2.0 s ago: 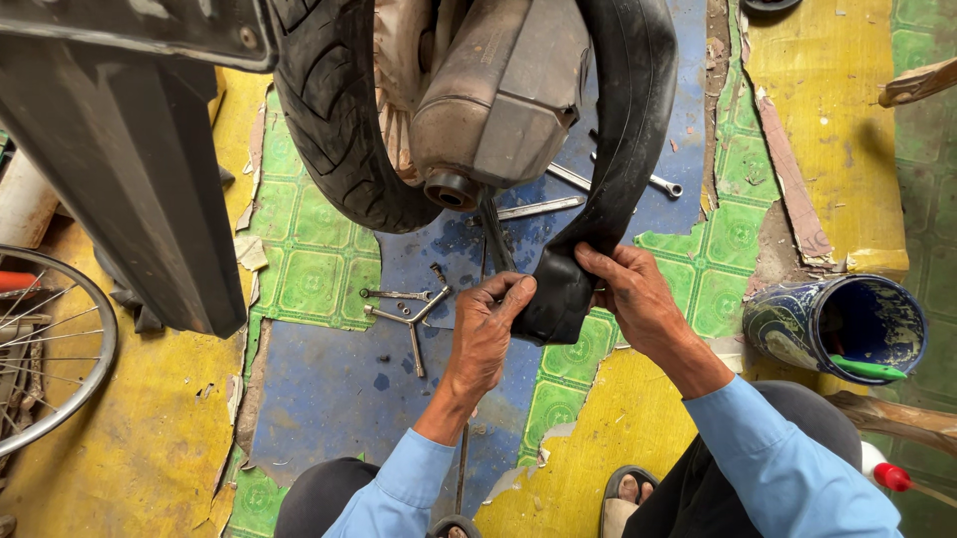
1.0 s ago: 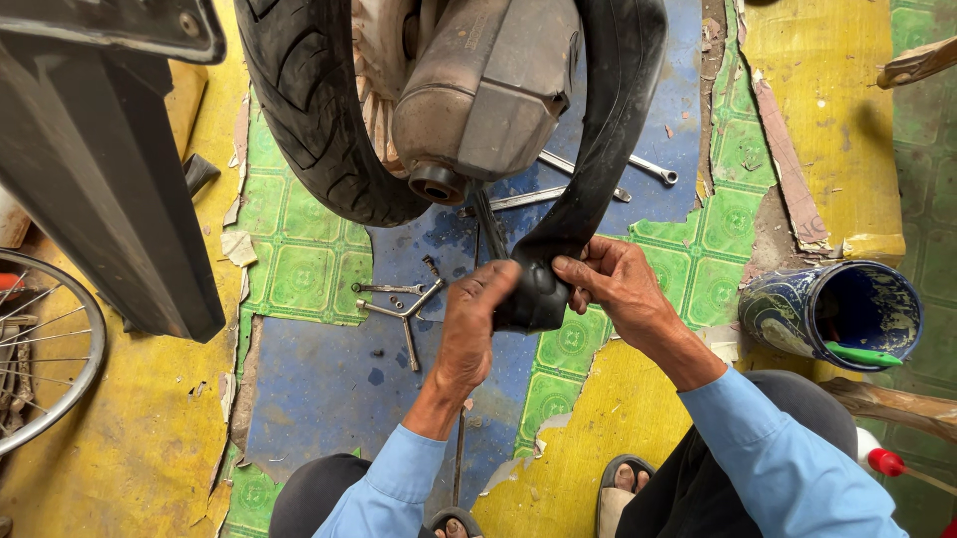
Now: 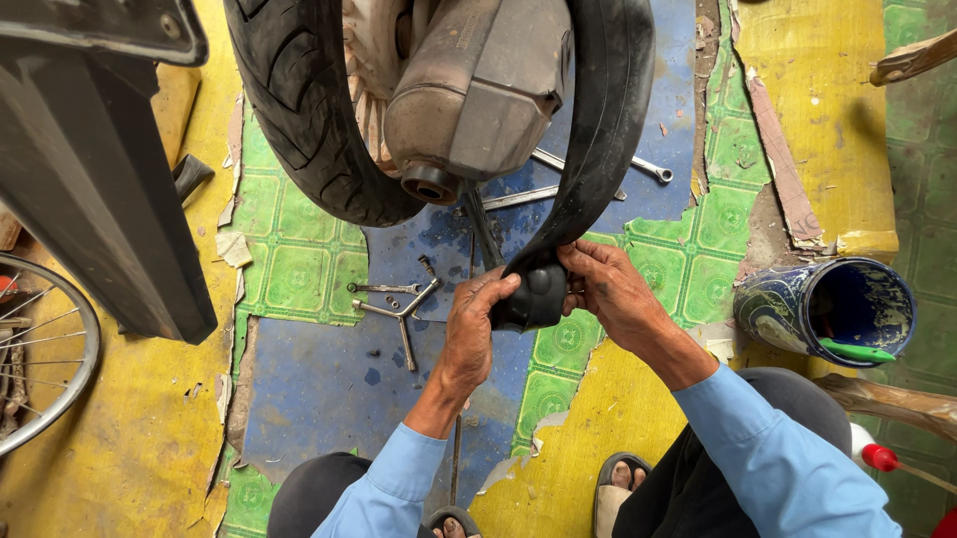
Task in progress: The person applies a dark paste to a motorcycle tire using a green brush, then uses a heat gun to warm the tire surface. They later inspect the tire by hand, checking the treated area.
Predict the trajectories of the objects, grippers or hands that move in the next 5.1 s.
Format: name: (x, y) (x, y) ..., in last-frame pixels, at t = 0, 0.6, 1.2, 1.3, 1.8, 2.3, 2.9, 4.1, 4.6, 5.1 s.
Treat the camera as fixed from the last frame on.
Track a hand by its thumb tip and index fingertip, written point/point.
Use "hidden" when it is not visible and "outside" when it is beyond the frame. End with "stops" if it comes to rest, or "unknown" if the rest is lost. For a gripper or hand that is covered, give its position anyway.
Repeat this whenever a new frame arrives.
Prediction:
black rubber inner tube: (606, 127) (606, 126) (608, 126) (607, 126) (613, 127) (609, 132) (607, 129) (620, 110) stops
left hand: (511, 279)/(535, 283) (506, 281)/(530, 274) (517, 274)/(545, 293) (516, 275)/(548, 291) (552, 283)/(549, 296) (565, 289)/(548, 295) (599, 334)/(535, 258) (544, 296)/(518, 256) (408, 229)/(348, 205) (391, 235)/(348, 201)
right hand: (565, 248)/(548, 260) (572, 247)/(552, 257) (593, 243)/(568, 254) (596, 244)/(569, 255) (611, 237)/(581, 234) (603, 232)/(584, 241) (582, 235)/(576, 228) (588, 232)/(578, 204) (581, 233)/(574, 207) (575, 236)/(569, 210)

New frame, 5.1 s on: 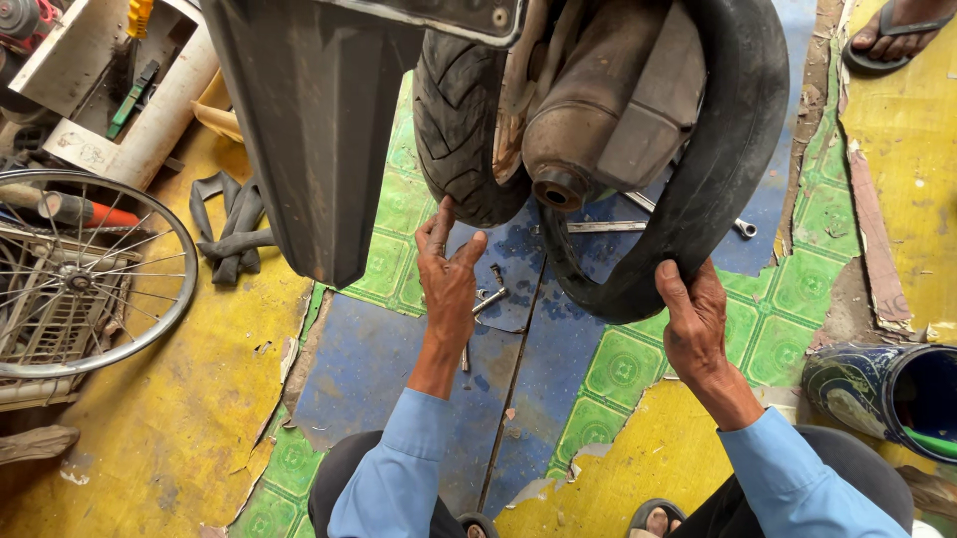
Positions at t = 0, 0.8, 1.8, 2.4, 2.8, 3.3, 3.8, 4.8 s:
black rubber inner tube: (728, 157) (728, 152) (726, 150) (727, 121) (714, 118) (706, 109) (688, 96) (720, 56)
left hand: (485, 236)/(450, 199) (480, 245)/(456, 200) (498, 228)/(454, 193) (618, 28)/(599, 14) (595, 62)/(587, 51) (611, 120)/(618, 54) (594, 118)/(595, 69) (622, 81)/(608, 71)
right hand: (665, 267)/(660, 242) (649, 265)/(648, 241) (673, 256)/(668, 223) (762, 228)/(705, 200) (744, 214)/(692, 197) (743, 194)/(674, 194) (713, 208)/(657, 207) (755, 100)/(717, 92)

